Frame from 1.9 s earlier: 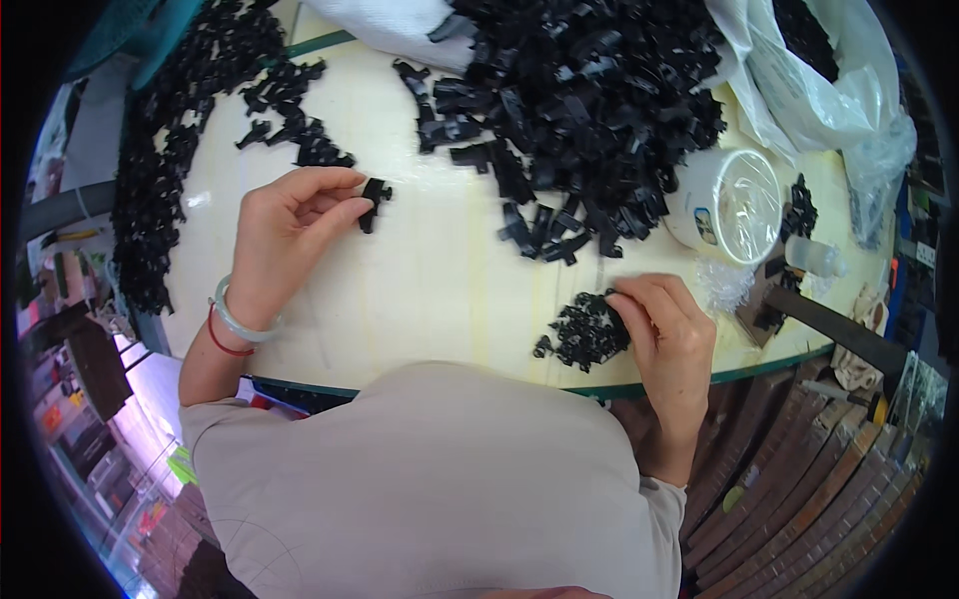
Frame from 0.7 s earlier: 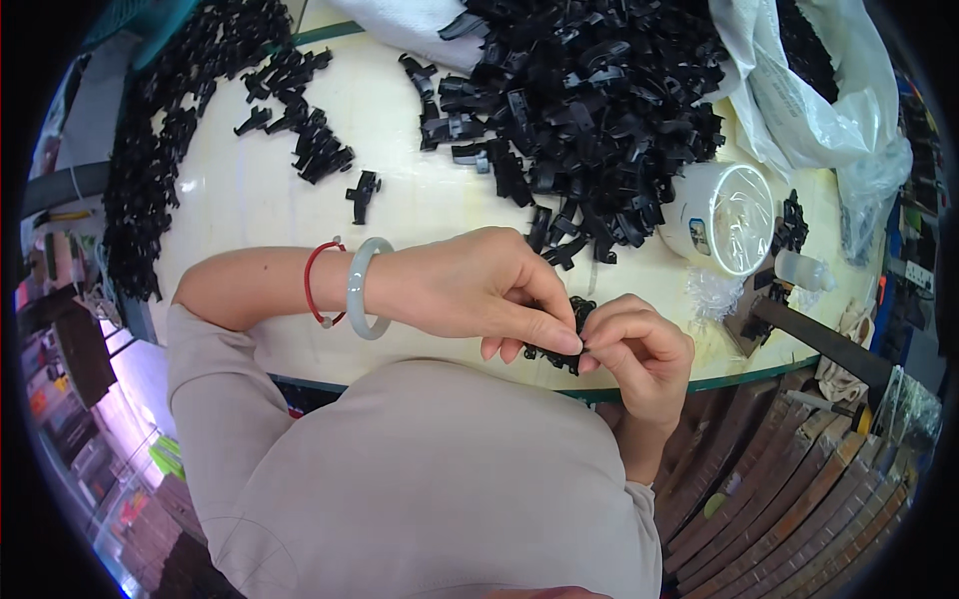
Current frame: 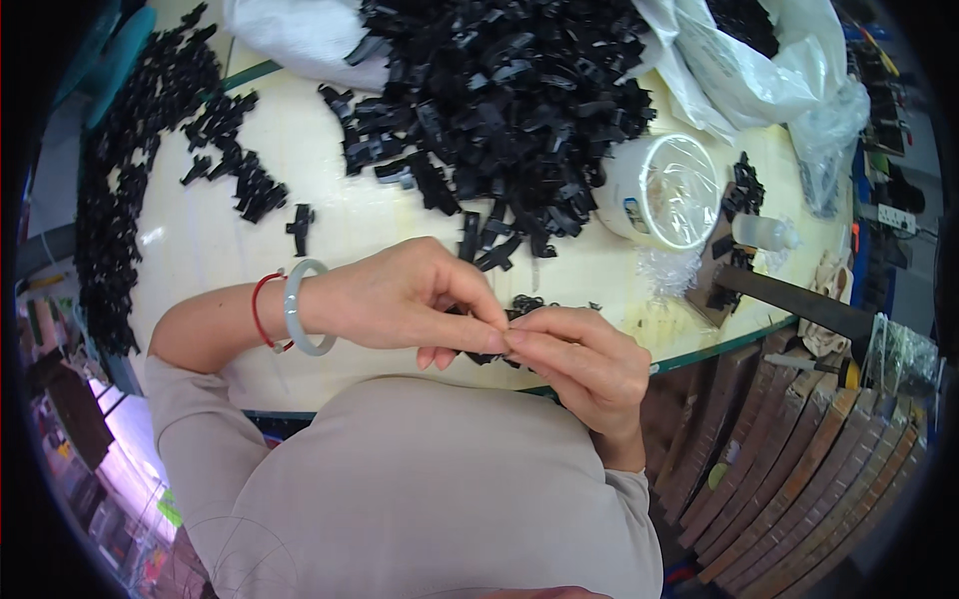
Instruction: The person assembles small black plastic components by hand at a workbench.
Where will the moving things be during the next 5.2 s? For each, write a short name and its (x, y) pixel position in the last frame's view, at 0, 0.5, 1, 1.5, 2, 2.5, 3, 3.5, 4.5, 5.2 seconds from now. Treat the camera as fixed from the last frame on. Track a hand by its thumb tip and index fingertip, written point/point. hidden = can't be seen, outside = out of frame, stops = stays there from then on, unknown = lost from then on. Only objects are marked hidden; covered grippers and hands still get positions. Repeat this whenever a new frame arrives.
black plastic clip: hidden (474, 309) (497, 307) (514, 288) (517, 285) (517, 290) (369, 252) (347, 247) (303, 236) (303, 236)
small black plastic insert: (506, 338) (685, 199) (679, 228) (548, 290) (539, 282) (531, 287) hidden hidden hidden hidden
small black plastic insert: hidden hidden hidden hidden hidden hidden hidden (547, 293) (548, 304) (530, 316)
left hand: (493, 345)/(496, 349) (483, 342)/(515, 326) (489, 325)/(525, 294) (501, 291)/(529, 270) (500, 287)/(520, 276) (501, 295)/(521, 281) (359, 261)/(369, 240) (320, 243)/(327, 206) (513, 319)/(527, 300) (509, 333)/(510, 327)
right hand: (528, 351)/(518, 331) (695, 219)/(704, 201) (678, 246)/(687, 224) (551, 301)/(564, 282) (542, 292)/(554, 272) (538, 299)/(545, 275) (571, 306)/(578, 284) (558, 301)/(563, 285) (571, 295)/(554, 293) (536, 334)/(535, 310)

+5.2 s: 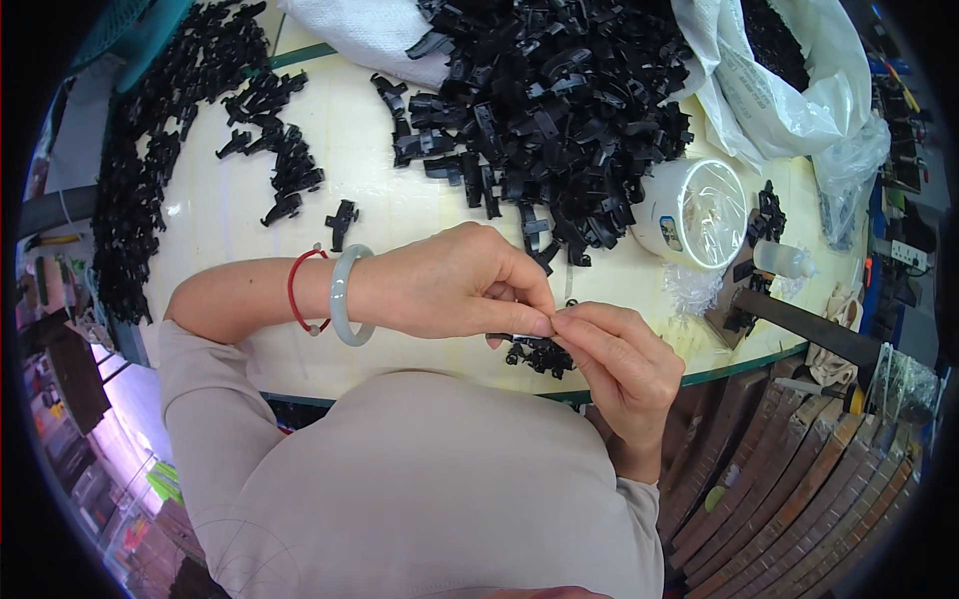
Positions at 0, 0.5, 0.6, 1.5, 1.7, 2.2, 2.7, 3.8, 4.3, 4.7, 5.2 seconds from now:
black plastic clip: (496, 294) (550, 302) (549, 300) (566, 285) (563, 286) (531, 274) (384, 243) stops
black plastic clip: hidden hidden hidden hidden hidden hidden hidden (544, 289) (559, 293) (520, 283) (552, 284)
small black plastic insert: (556, 320) (723, 217) (711, 210) (588, 282) (582, 283) hidden hidden hidden hidden hidden hidden
small black plastic insert: hidden hidden hidden hidden hidden hidden (593, 297) (614, 296) (606, 299) (695, 276) (701, 214)
left hand: (538, 335)/(537, 329) (542, 303)/(558, 303) (542, 299)/(559, 299) (550, 291)/(571, 283) (552, 292)/(570, 283) (506, 284)/(521, 275) (376, 249)/(372, 219) (534, 287)/(543, 280) (541, 294)/(563, 280) (524, 310)/(543, 299) (543, 291)/(571, 274)
right hand: (563, 338)/(565, 314) (725, 241)/(738, 221) (717, 232)/(725, 211) (589, 299)/(599, 276) (584, 298)/(593, 276) (622, 295)/(647, 263) (596, 311)/(604, 301) (628, 303)/(619, 277) (615, 309)/(610, 283) (685, 287)/(703, 272) (715, 240)/(717, 212)

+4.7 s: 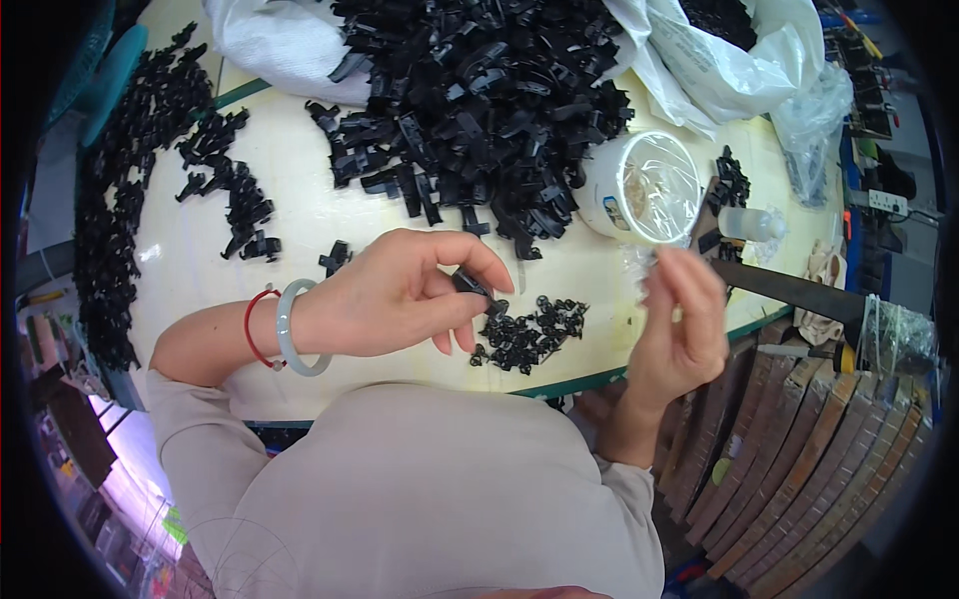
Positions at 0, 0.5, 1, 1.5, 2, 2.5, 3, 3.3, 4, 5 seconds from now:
black plastic clip: (470, 286) (502, 283) (509, 272) (506, 275) (489, 271) (346, 260) stops
small black plastic insert: (655, 256) (656, 192) (540, 269) (523, 269) hidden hidden hidden hidden hidden hidden
small black plastic insert: hidden hidden hidden hidden hidden (541, 303) (586, 305) (582, 295) (522, 297) (664, 187)
left hand: (479, 312)/(499, 299) (494, 291)/(524, 271) (495, 278)/(524, 247) (490, 284)/(517, 248) (472, 279)/(501, 244) (334, 271)/(336, 234) (452, 279)/(460, 263) (446, 303)/(456, 287) (491, 307)/(498, 300) (475, 273)/(508, 271)
right hand: (646, 269)/(662, 251) (674, 217)/(671, 188) (544, 284)/(548, 258) (526, 285)/(531, 261) (539, 274)/(546, 242) (554, 306)/(560, 295) (602, 306)/(590, 292) (592, 306)/(584, 285) (528, 306)/(545, 285) (675, 207)/(679, 188)

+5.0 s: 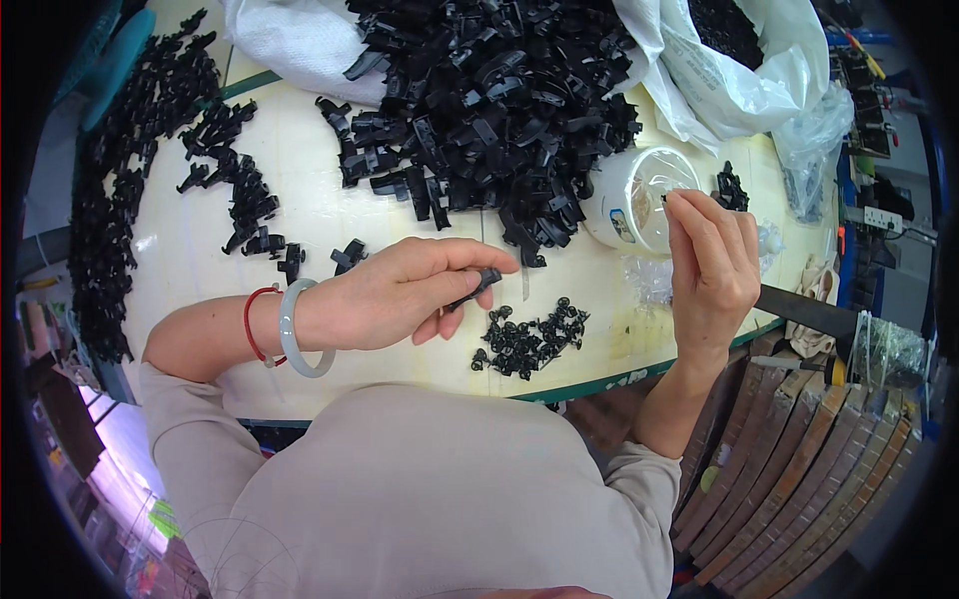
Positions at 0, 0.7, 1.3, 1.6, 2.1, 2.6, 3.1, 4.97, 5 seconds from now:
black plastic clip: (472, 288) (502, 293) (504, 292) (497, 295) (368, 271) hidden hidden (361, 256) (361, 256)
small black plastic insert: (665, 198) (544, 287) (518, 284) (510, 287) hidden hidden hidden hidden hidden
small black plastic insert: hidden hidden hidden hidden (563, 302) (591, 299) (592, 301) (614, 305) (628, 300)
left hand: (479, 277)/(509, 275) (495, 286)/(517, 274) (494, 288)/(513, 273) (487, 293)/(503, 275) (355, 281)/(359, 251) (490, 260)/(530, 238) (470, 257)/(510, 231) (506, 258)/(541, 270) (505, 261)/(543, 272)
right hand: (675, 218)/(681, 200) (547, 299)/(560, 280) (527, 299)/(532, 279) (520, 298)/(520, 273) (577, 310)/(583, 293) (603, 299)/(594, 288) (601, 309)/(590, 285) (611, 315)/(621, 299) (616, 313)/(629, 298)

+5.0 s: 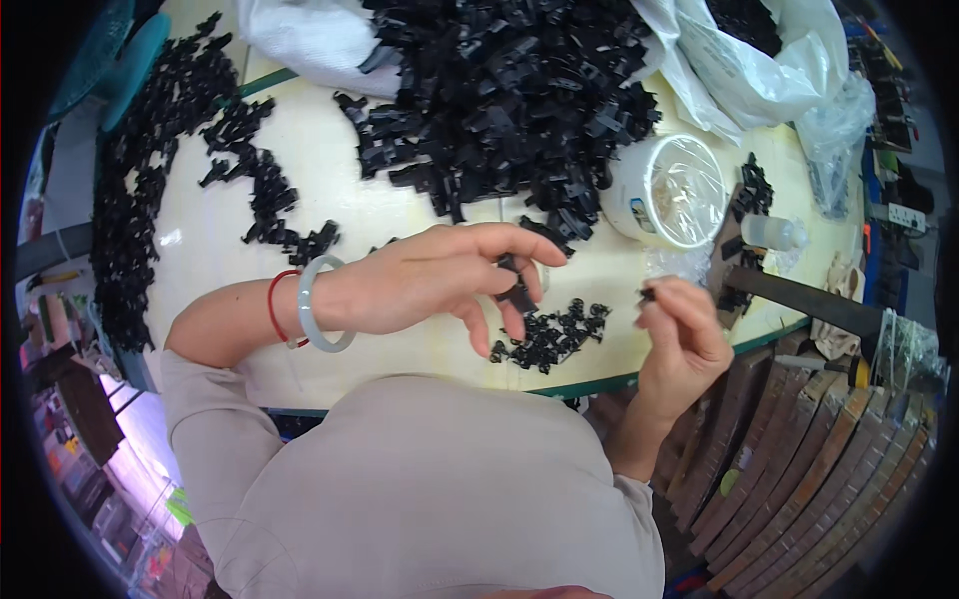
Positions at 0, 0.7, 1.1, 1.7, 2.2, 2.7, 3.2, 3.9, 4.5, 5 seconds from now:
black plastic clip: (515, 286) (524, 306) (539, 289) (533, 289) (504, 281) (349, 258) stops
black plastic clip: hidden hidden hidden hidden hidden hidden hidden (497, 313) (487, 289) (484, 291)
small black plastic insert: (647, 294) (679, 192) (604, 276) (554, 278) hidden hidden hidden hidden hidden hidden
small black plastic insert: hidden hidden hidden hidden hidden (570, 307) (599, 297) (605, 298) (554, 309) (538, 311)
left hand: (519, 252)/(559, 264) (515, 304)/(534, 291) (526, 288)/(549, 267) (522, 289)/(544, 270) (491, 288)/(508, 264) (333, 267)/(339, 231) (507, 255)/(535, 226) (482, 327)/(507, 319) (527, 319)/(528, 313) (522, 317)/(519, 321)
right hand: (635, 307)/(648, 291) (688, 207)/(696, 190) (599, 288)/(611, 268) (555, 289)/(564, 273) (580, 284)/(597, 259) (592, 317)/(586, 296) (610, 296)/(609, 289) (612, 309)/(609, 285) (550, 319)/(582, 263) (537, 323)/(544, 297)

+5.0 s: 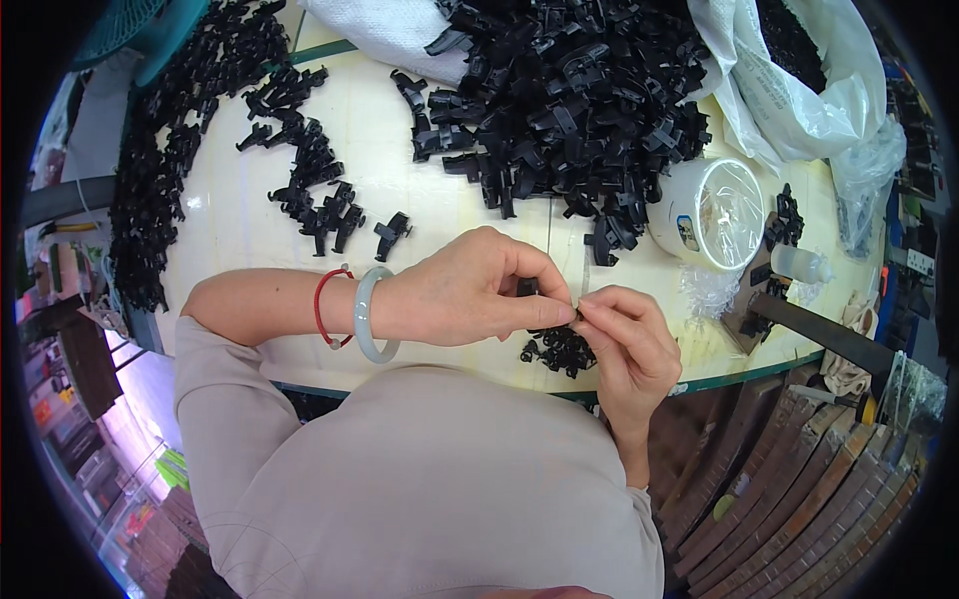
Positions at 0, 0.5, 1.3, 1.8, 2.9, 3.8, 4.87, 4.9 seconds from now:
black plastic clip: (527, 288) (536, 278) (573, 291) (568, 291) (403, 236) (403, 236) hidden hidden
small black plastic insert: (577, 314) (738, 227) (650, 292) (588, 290) hidden hidden hidden hidden
small black plastic insert: hidden hidden hidden hidden hidden (578, 313) (724, 212) (722, 211)
left hand: (562, 319)/(556, 322) (540, 313)/(578, 275) (568, 289)/(600, 271) (558, 293)/(588, 270) (382, 244)/(393, 210) (559, 326)/(559, 320) (486, 212)/(477, 170) (486, 214)/(478, 174)
right hand: (573, 326)/(586, 301) (741, 245)/(751, 229) (638, 309)/(654, 283) (588, 304)/(599, 282) (631, 324)/(637, 310) (587, 315)/(597, 301) (731, 234)/(738, 214) (731, 232)/(738, 211)

